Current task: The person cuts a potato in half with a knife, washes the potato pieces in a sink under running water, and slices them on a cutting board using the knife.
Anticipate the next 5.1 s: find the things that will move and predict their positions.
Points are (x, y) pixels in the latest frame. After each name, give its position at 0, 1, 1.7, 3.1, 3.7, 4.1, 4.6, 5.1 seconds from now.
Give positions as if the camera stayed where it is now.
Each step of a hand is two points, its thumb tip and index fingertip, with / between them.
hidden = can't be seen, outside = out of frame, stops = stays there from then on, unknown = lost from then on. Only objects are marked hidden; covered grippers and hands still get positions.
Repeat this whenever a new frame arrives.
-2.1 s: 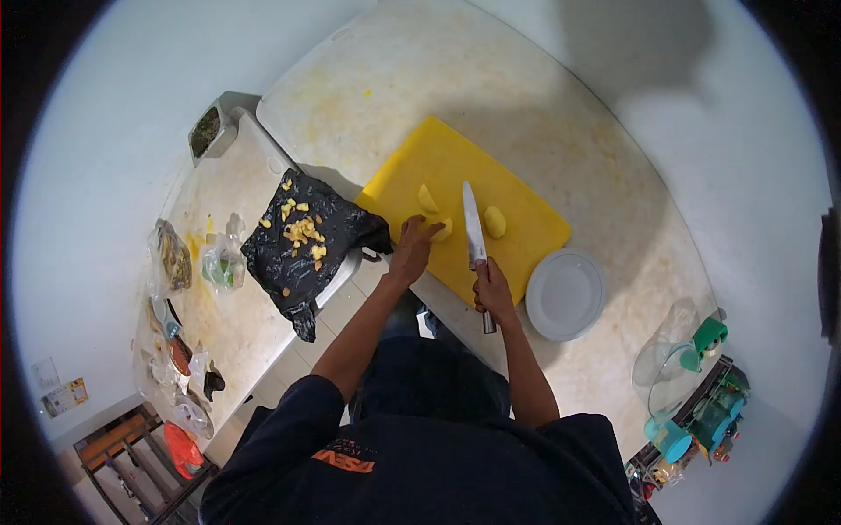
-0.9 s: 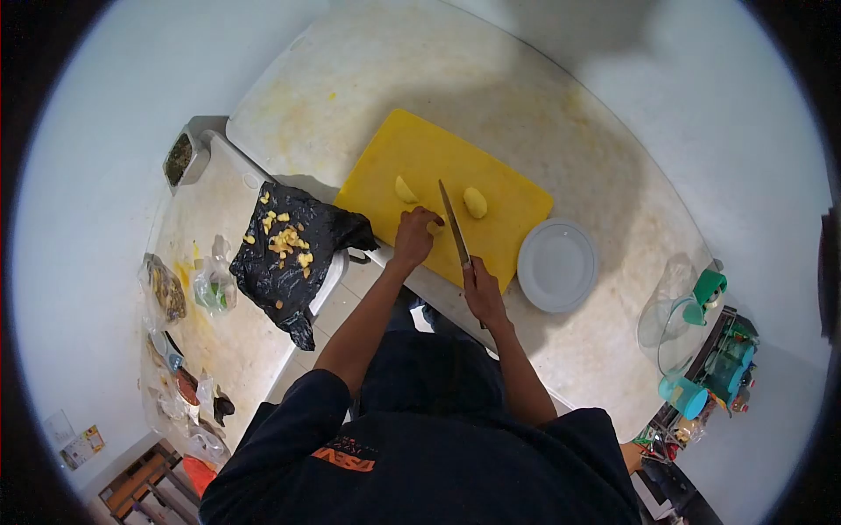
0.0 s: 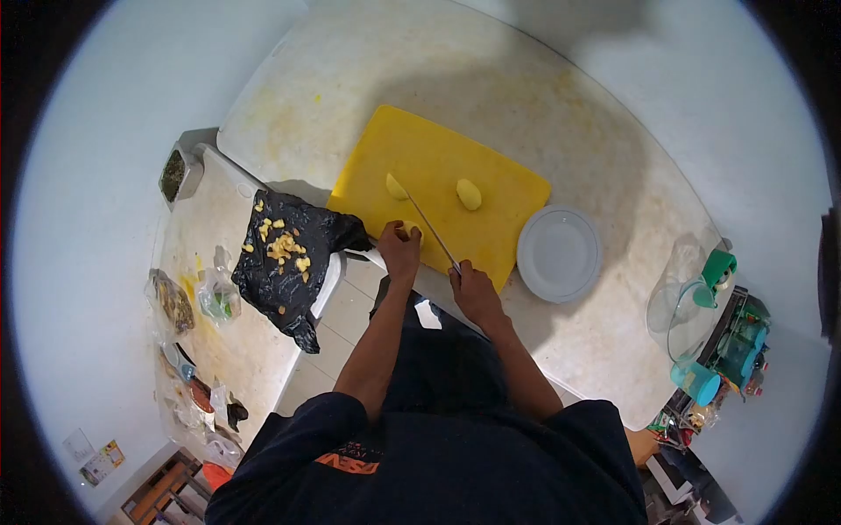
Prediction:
steel kitchen knife: (445, 251) (446, 241) (429, 248) (432, 243) (432, 243) (431, 245) (431, 246) (431, 240)
right hand: (451, 272)/(463, 273) (451, 263)/(457, 260) (440, 271)/(449, 265) stops

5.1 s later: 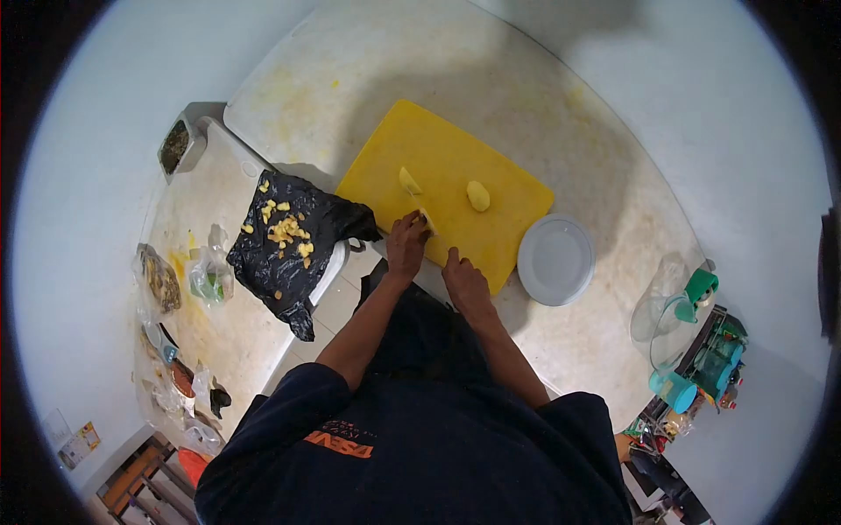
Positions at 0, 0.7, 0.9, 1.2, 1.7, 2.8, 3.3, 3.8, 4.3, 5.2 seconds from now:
steel kitchen knife: (440, 236) (440, 241) (440, 240) (441, 239) (440, 237) (435, 228) (444, 219) (447, 239) (445, 240) (463, 267)
left hand: (427, 235)/(425, 218) (425, 233)/(422, 218) (425, 233)/(425, 218) (423, 231)/(426, 218) (430, 231)/(427, 222) (424, 227)/(429, 221) (427, 221)/(424, 212) (430, 224)/(430, 214) (412, 215)/(419, 205) (432, 218)/(427, 208)
right hand: (450, 268)/(456, 259) (450, 269)/(454, 262) (451, 269)/(455, 261) (451, 269)/(455, 260) (449, 266)/(453, 256) (441, 259)/(447, 247) (453, 236)/(455, 231) (456, 265)/(460, 251) (452, 260)/(456, 243) (474, 300)/(478, 285)

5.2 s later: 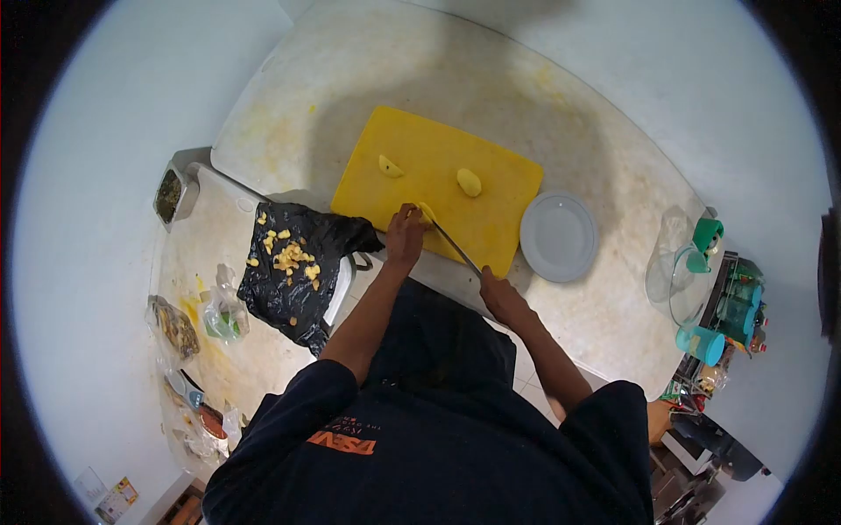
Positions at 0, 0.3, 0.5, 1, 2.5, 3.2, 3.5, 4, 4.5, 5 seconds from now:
steel kitchen knife: (468, 260) (469, 260) (474, 264) (486, 270) (459, 232) (456, 226) stops
peeled potato piece: (424, 215) (425, 215) (428, 214) (437, 211) (444, 203) stops
left hand: (429, 219)/(423, 210) (427, 223)/(420, 213) (428, 224)/(421, 209) (435, 210)/(439, 198) (439, 206)/(437, 193) (442, 206)/(442, 195) (442, 207)/(440, 194) (439, 207)/(438, 193) (439, 210)/(437, 196) (439, 193)/(431, 193)
right hand: (485, 290)/(486, 275) (489, 292)/(490, 277) (488, 287)/(492, 278) (494, 288)/(500, 283) (464, 254)/(468, 243) (466, 253)/(468, 236) stops

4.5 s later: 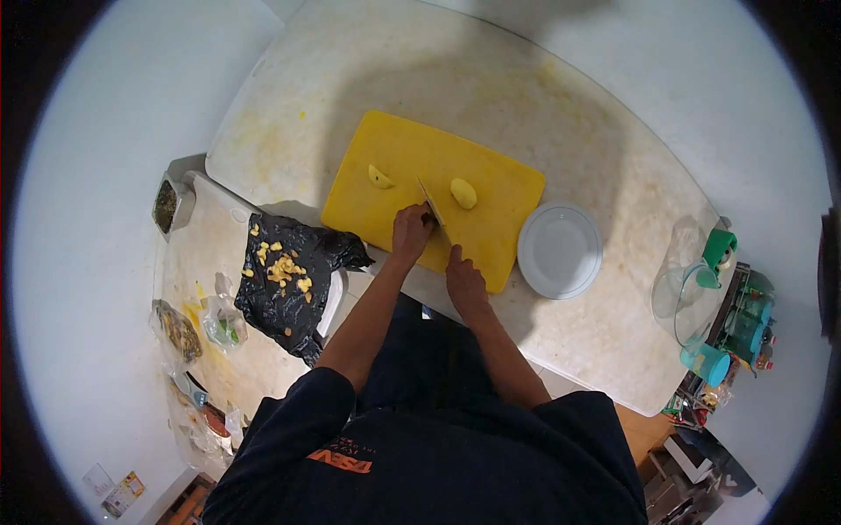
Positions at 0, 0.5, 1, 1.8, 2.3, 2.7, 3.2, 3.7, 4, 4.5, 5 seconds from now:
steel kitchen knife: (447, 238) (447, 235) (446, 236) (446, 234) (452, 236) (473, 273) (451, 246) (448, 242) stops
left hand: (430, 223)/(429, 209) (430, 206)/(422, 205) (431, 203)/(420, 203) (426, 206)/(418, 205) (426, 208)/(423, 202) (426, 211)/(422, 205) (424, 211)/(420, 205) (425, 213)/(420, 207) (426, 213)/(420, 207) (429, 202)/(415, 209) (429, 202)/(412, 208)
right hand: (453, 267)/(459, 253) (454, 267)/(460, 250) (449, 263)/(458, 246) (457, 264)/(459, 251) (462, 264)/(466, 247) (485, 303)/(489, 291) (459, 275)/(464, 256) (454, 266)/(461, 254) stops

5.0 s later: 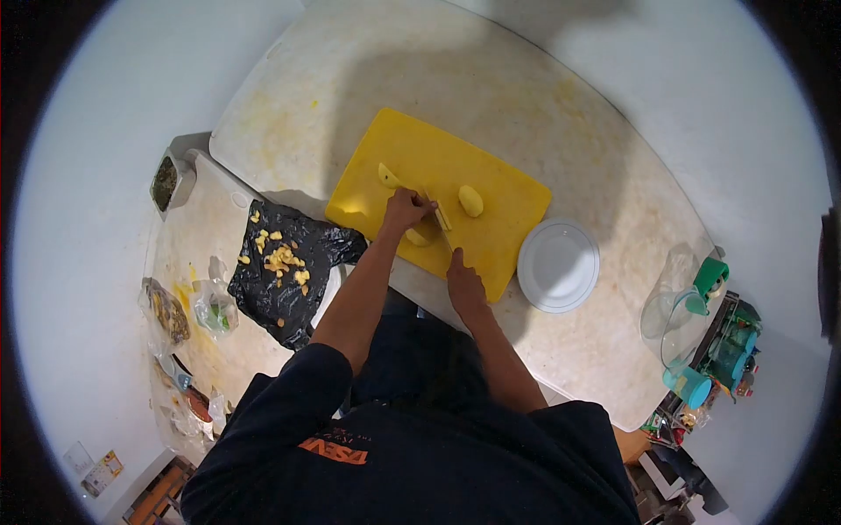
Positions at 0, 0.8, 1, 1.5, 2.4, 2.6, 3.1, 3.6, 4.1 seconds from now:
steel kitchen knife: (449, 244) (451, 242) (456, 249) (462, 265) (478, 286) (471, 274) (462, 267) (459, 260) (459, 258)
left hand: (436, 207)/(419, 211) (433, 217)/(425, 212) (432, 217)/(424, 210) (431, 216)/(424, 211) (438, 220)/(426, 211) (439, 224)/(427, 211) (435, 218)/(426, 207) (434, 214)/(425, 207) (433, 211)/(426, 208)
right hand: (455, 270)/(460, 255) (456, 263)/(463, 261) (459, 271)/(467, 270) (467, 291)/(476, 279) (483, 313)/(490, 307) (476, 303)/(483, 290) (464, 289)/(471, 283) (462, 283)/(470, 270) (464, 283)/(470, 269)

